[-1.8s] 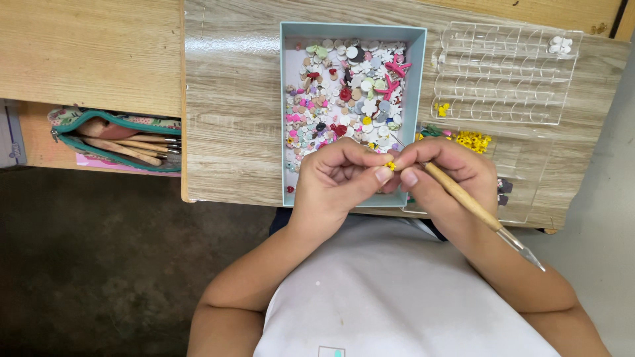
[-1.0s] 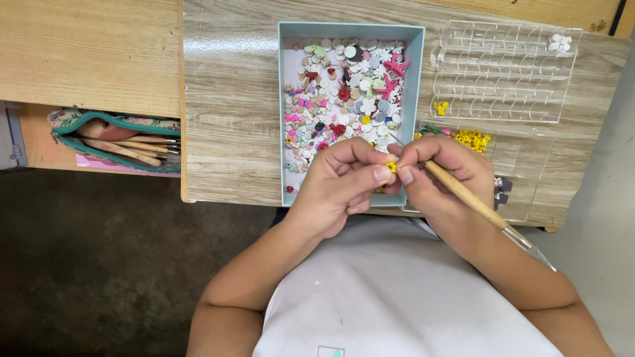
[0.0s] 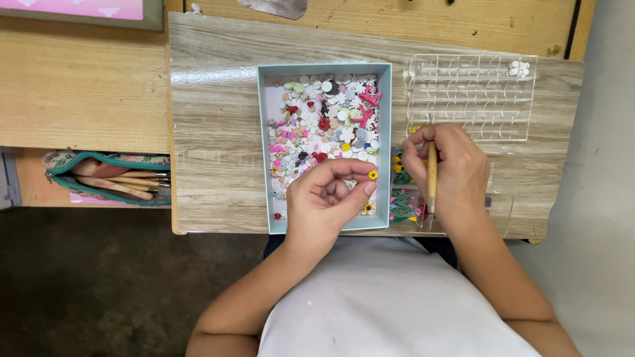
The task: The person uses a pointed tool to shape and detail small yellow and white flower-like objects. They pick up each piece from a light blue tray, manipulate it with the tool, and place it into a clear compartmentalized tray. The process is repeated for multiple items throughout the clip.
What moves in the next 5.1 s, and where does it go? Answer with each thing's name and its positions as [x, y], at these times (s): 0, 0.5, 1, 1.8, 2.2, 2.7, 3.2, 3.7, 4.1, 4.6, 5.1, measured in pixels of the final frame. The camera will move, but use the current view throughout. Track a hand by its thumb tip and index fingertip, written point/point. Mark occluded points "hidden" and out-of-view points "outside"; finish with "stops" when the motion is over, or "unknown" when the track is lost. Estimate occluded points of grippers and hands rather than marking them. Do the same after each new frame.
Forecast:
wooden-handled pointed craft tool: [432, 171] [466, 188] [516, 209] [487, 235] [486, 229] [482, 225] [475, 221] [454, 255] [440, 268] [428, 267] [434, 263]
small yellow flower with dark center: [373, 175] [382, 173] [387, 170] [384, 176] stops
left hand: [371, 186]/[368, 168] [378, 183]/[375, 167] [383, 178]/[384, 168] [383, 185]/[378, 175] stops
right hand: [412, 142]/[415, 145] [445, 140]/[424, 135] [504, 168]/[489, 142] [422, 203]/[429, 208] [422, 203]/[430, 207] [421, 204]/[430, 203] [415, 200]/[417, 199] [392, 199]/[394, 206] [393, 206]/[396, 212] [392, 203]/[394, 213] [395, 199]/[399, 210]

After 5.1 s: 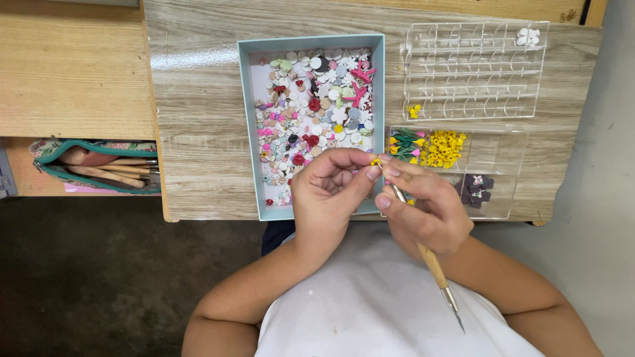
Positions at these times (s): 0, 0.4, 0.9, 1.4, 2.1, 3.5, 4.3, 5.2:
wooden-handled pointed craft tool: [426, 252] [447, 252] [449, 250] [456, 248] [460, 243] [449, 196] [441, 168] [503, 203]
small yellow flower with dark center: [376, 162] [378, 165] [378, 165] [379, 166] [379, 165] [383, 171] [368, 150] [475, 153]
left hand: [376, 170]/[372, 162] [376, 172]/[370, 163] [374, 174]/[370, 164] [375, 174]/[372, 166] [375, 173]/[372, 165] [379, 177]/[381, 165] [358, 162]/[363, 145] [336, 157]/[339, 130]
right hand: [386, 185]/[389, 197] [390, 193]/[392, 206] [390, 191]/[390, 200] [392, 193]/[393, 200] [397, 189]/[397, 197] [391, 169]/[393, 175] [415, 116]/[408, 110] [474, 157]/[476, 146]

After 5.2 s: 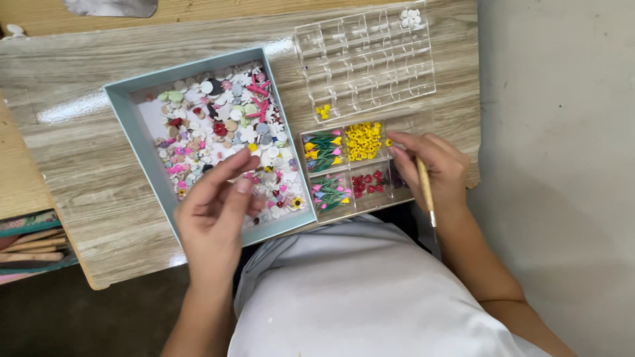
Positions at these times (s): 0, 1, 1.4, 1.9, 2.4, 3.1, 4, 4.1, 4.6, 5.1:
wooden-handled pointed craft tool: [425, 184] [258, 187] [293, 186] [279, 193] [254, 215] [296, 187] [333, 191] [339, 191] [356, 189] [357, 192]
left hand: [249, 182]/[245, 154] [160, 213]/[156, 193] [154, 210]/[149, 194] [123, 206]/[123, 190] [116, 210]/[118, 195] [136, 207]/[129, 195] [234, 175]/[228, 162] [237, 175]/[230, 152] [252, 180]/[252, 179] [254, 188]/[263, 170]
right hand: [390, 146]/[387, 136] [228, 166]/[226, 160] [254, 166]/[257, 162] [238, 172]/[245, 165] [217, 200]/[221, 194] [255, 167]/[259, 158] [295, 160]/[297, 158] [299, 157]/[300, 158] [319, 152]/[318, 152] [320, 156]/[318, 156]

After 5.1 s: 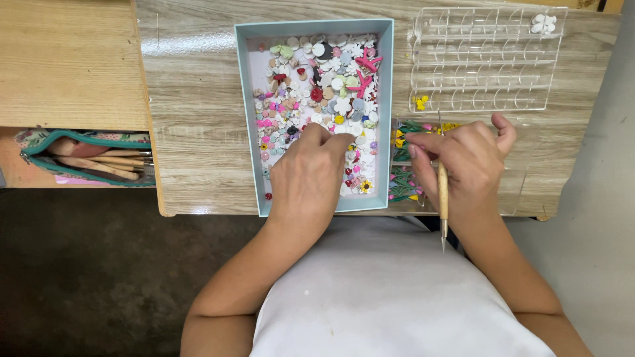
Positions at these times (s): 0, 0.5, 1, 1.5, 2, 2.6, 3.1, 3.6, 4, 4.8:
wooden-handled pointed craft tool: [443, 188] [440, 189] [438, 187] [439, 187] [446, 192] [502, 200] [518, 181] [463, 189] [493, 198] [475, 237]
left hand: [331, 159]/[345, 143] [348, 143]/[349, 105] [353, 142]/[362, 92] [373, 161]/[376, 117] [329, 162]/[349, 122] [293, 155]/[300, 149] [295, 149]/[302, 143] [298, 155]/[308, 153] [302, 151]/[312, 149] [305, 148]/[313, 145]
right hand: [413, 143]/[411, 142] [412, 142]/[409, 142] [407, 142]/[405, 142] [406, 141]/[405, 143] [411, 150]/[410, 146] [475, 145]/[468, 146] [492, 132]/[486, 129] [440, 159]/[441, 158] [492, 150]/[477, 130] [455, 197]/[437, 189]

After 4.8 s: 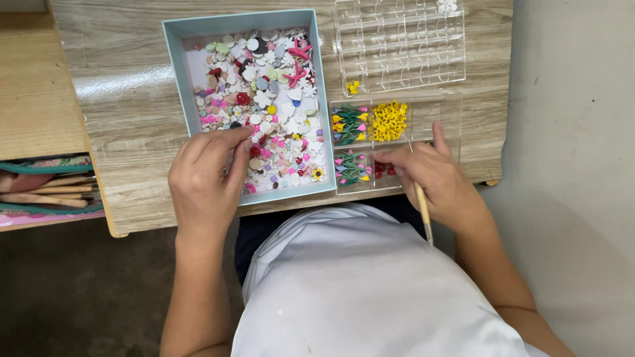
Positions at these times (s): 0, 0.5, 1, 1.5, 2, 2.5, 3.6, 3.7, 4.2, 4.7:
wooden-handled pointed craft tool: [421, 200] [419, 192] [396, 184] [446, 189] [426, 194] [442, 212] [470, 179] [471, 180] [445, 186] [392, 182]
small white flower: hidden hidden hidden hidden hidden hidden hidden hidden [299, 146] [311, 149]
left hand: [244, 138]/[250, 134] [246, 139]/[251, 135] [247, 139]/[252, 134] [247, 139]/[252, 136] [249, 138]/[253, 135] [245, 140]/[253, 136] [284, 157]/[281, 152] [290, 155]/[292, 152] [301, 148]/[290, 146] [297, 157]/[312, 136]
right hand: [396, 166]/[380, 162] [396, 163]/[388, 157] [381, 172]/[381, 163] [418, 157]/[402, 151] [405, 162]/[392, 152] [403, 178]/[388, 171] [436, 138]/[433, 133] [434, 139]/[432, 136] [402, 158]/[394, 152] [346, 157]/[338, 151]

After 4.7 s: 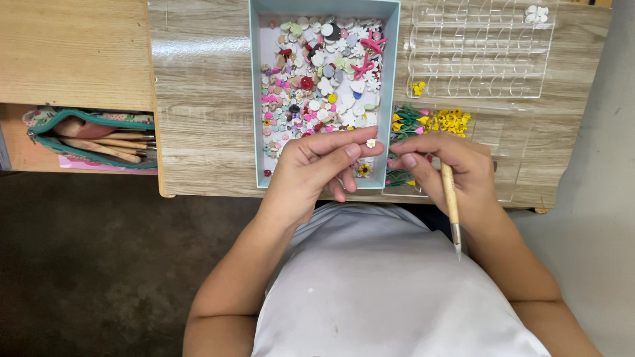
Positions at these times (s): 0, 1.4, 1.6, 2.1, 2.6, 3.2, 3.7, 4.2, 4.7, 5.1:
wooden-handled pointed craft tool: [449, 190] [543, 175] [534, 182] [490, 175] [629, 196] [515, 173] [536, 206] [517, 176] [505, 190] [496, 195]
small white flower: [371, 144] [536, 133] [541, 138] [484, 139] [594, 139] [475, 156] [490, 182] [472, 131] stops
left hand: [357, 149]/[373, 130] [348, 146]/[346, 142] [360, 147]/[357, 141] [391, 192]/[404, 167] [413, 198]/[411, 165] [442, 185]/[431, 172] [403, 156]/[405, 156] [339, 145]/[340, 139] [340, 146]/[340, 146] [340, 145]/[334, 150]
right hand: [405, 157]/[397, 149] [530, 130]/[541, 134] [536, 141]/[542, 141] [486, 138]/[491, 139] [600, 138]/[576, 137] [479, 157]/[464, 164] [500, 186]/[481, 180] [501, 135]/[515, 119] [473, 167]/[496, 155] [469, 161]/[477, 158]

